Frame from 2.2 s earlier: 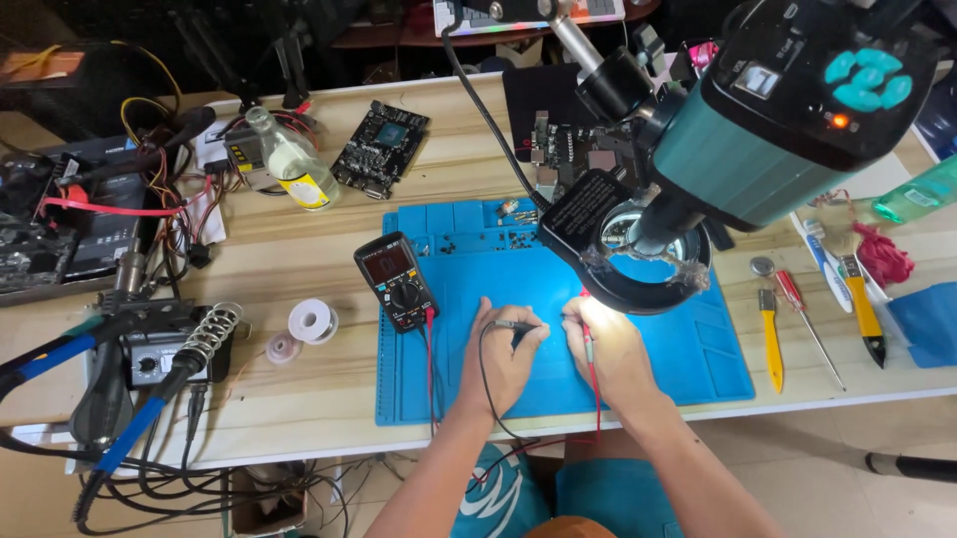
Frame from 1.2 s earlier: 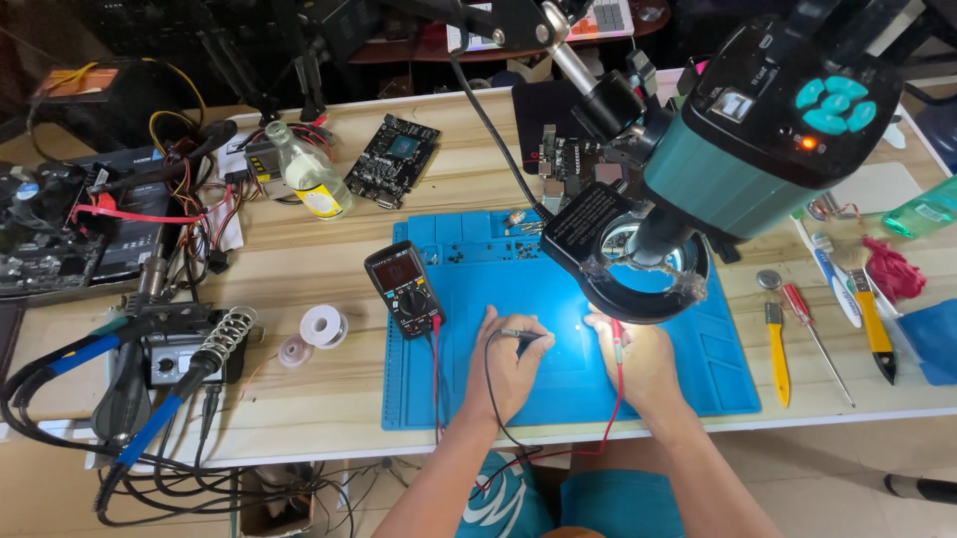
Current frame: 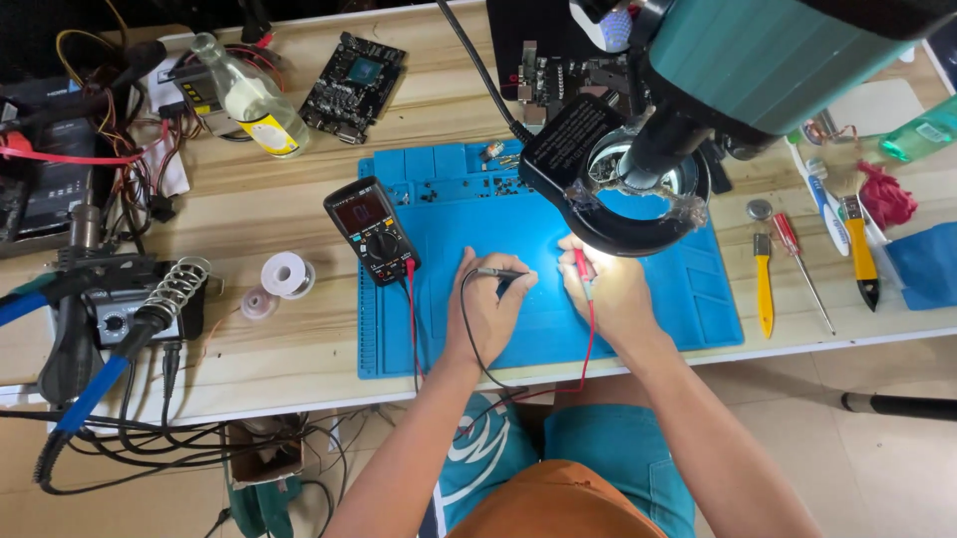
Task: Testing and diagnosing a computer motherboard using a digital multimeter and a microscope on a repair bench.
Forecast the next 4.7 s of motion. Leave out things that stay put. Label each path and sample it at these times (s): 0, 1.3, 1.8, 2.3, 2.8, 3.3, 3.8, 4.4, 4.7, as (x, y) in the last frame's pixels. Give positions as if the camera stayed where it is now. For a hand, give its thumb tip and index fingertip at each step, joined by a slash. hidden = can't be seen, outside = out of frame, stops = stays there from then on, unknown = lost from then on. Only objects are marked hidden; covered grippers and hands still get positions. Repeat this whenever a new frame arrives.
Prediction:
red multimeter probe: (583, 271) (745, 221) (804, 226) (593, 243) (593, 293) (587, 288) (613, 289) (569, 274) (572, 274)
teal digital microscope with ring light: (740, 67) (720, 94) stops
right hand: (566, 260)/(562, 244) (638, 187)/(663, 130) (753, 212)/(775, 152) (570, 247)/(570, 243) (554, 260)/(568, 251) (537, 271)/(560, 265) (553, 256)/(569, 254) (571, 265)/(587, 260) (574, 268)/(585, 260)

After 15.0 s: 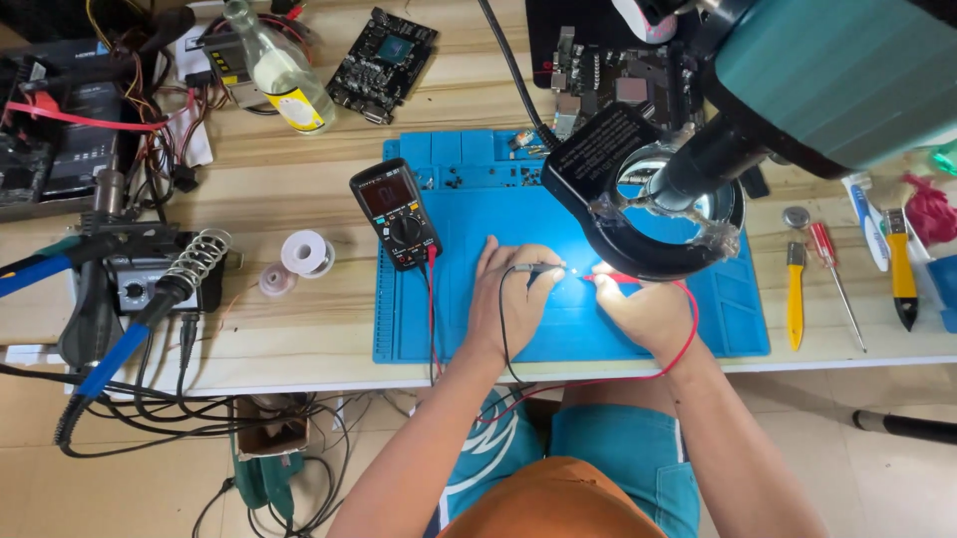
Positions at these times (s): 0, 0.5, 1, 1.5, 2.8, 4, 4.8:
right hand: (599, 280)/(614, 277) (597, 281)/(610, 272) (596, 270)/(609, 264) (581, 268)/(602, 265) (589, 269)/(605, 267) (585, 264)/(597, 259) (576, 266)/(602, 260)

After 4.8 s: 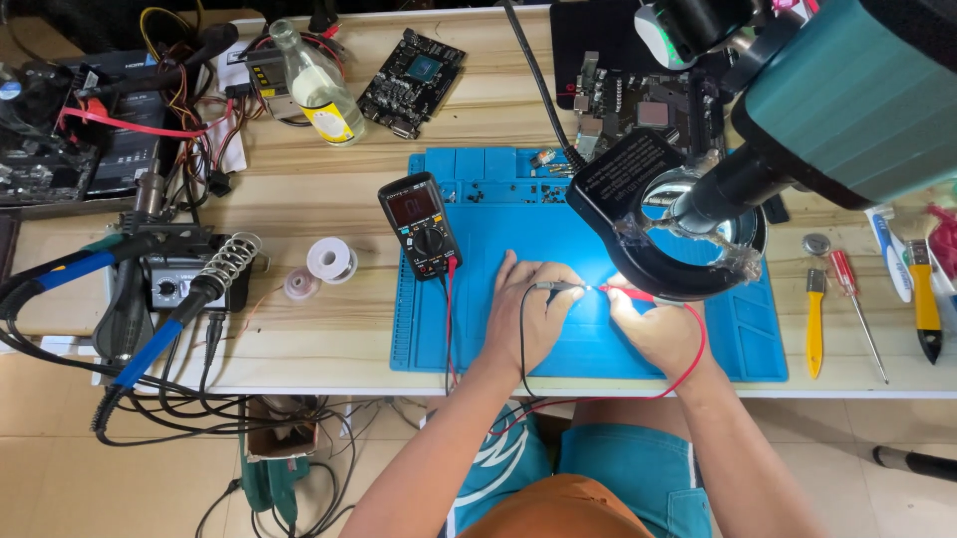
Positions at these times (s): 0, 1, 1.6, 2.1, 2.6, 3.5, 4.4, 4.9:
right hand: (593, 283)/(619, 278) (599, 286)/(617, 280) (606, 291)/(622, 285) (610, 292)/(622, 285) (608, 292)/(623, 289) (609, 290)/(622, 283) (602, 287)/(618, 281) (609, 291)/(625, 286)

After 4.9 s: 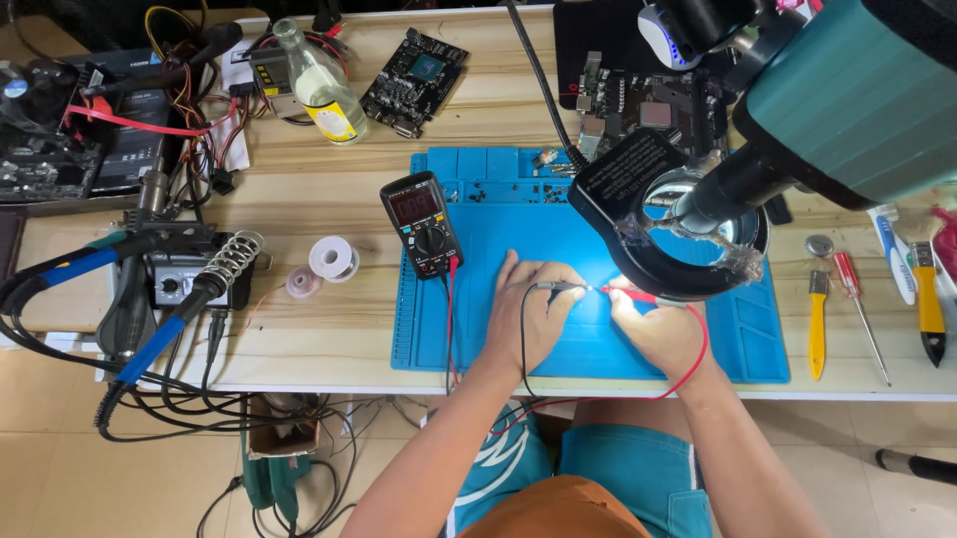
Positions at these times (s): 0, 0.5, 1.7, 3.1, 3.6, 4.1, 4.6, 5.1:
red multimeter probe: (632, 294) (634, 294) (634, 295) (635, 295) (634, 295) (636, 294) (666, 390) (672, 518)
black multimeter probe: (555, 285) (556, 285) (556, 286) (556, 285) (555, 285) (555, 285) (544, 281) (584, 420)
left hand: (582, 284)/(577, 283) (582, 284)/(576, 284) (584, 283)/(577, 283) (582, 283)/(575, 285) (581, 284)/(575, 284) (582, 283)/(576, 284) (576, 279)/(570, 278) (613, 421)/(617, 414)
right hand: (611, 291)/(627, 286) (613, 293)/(628, 291) (613, 296)/(623, 285) (605, 283)/(617, 276) (612, 307)/(627, 303) (616, 297)/(617, 291) (626, 367)/(624, 356) (686, 522)/(677, 477)

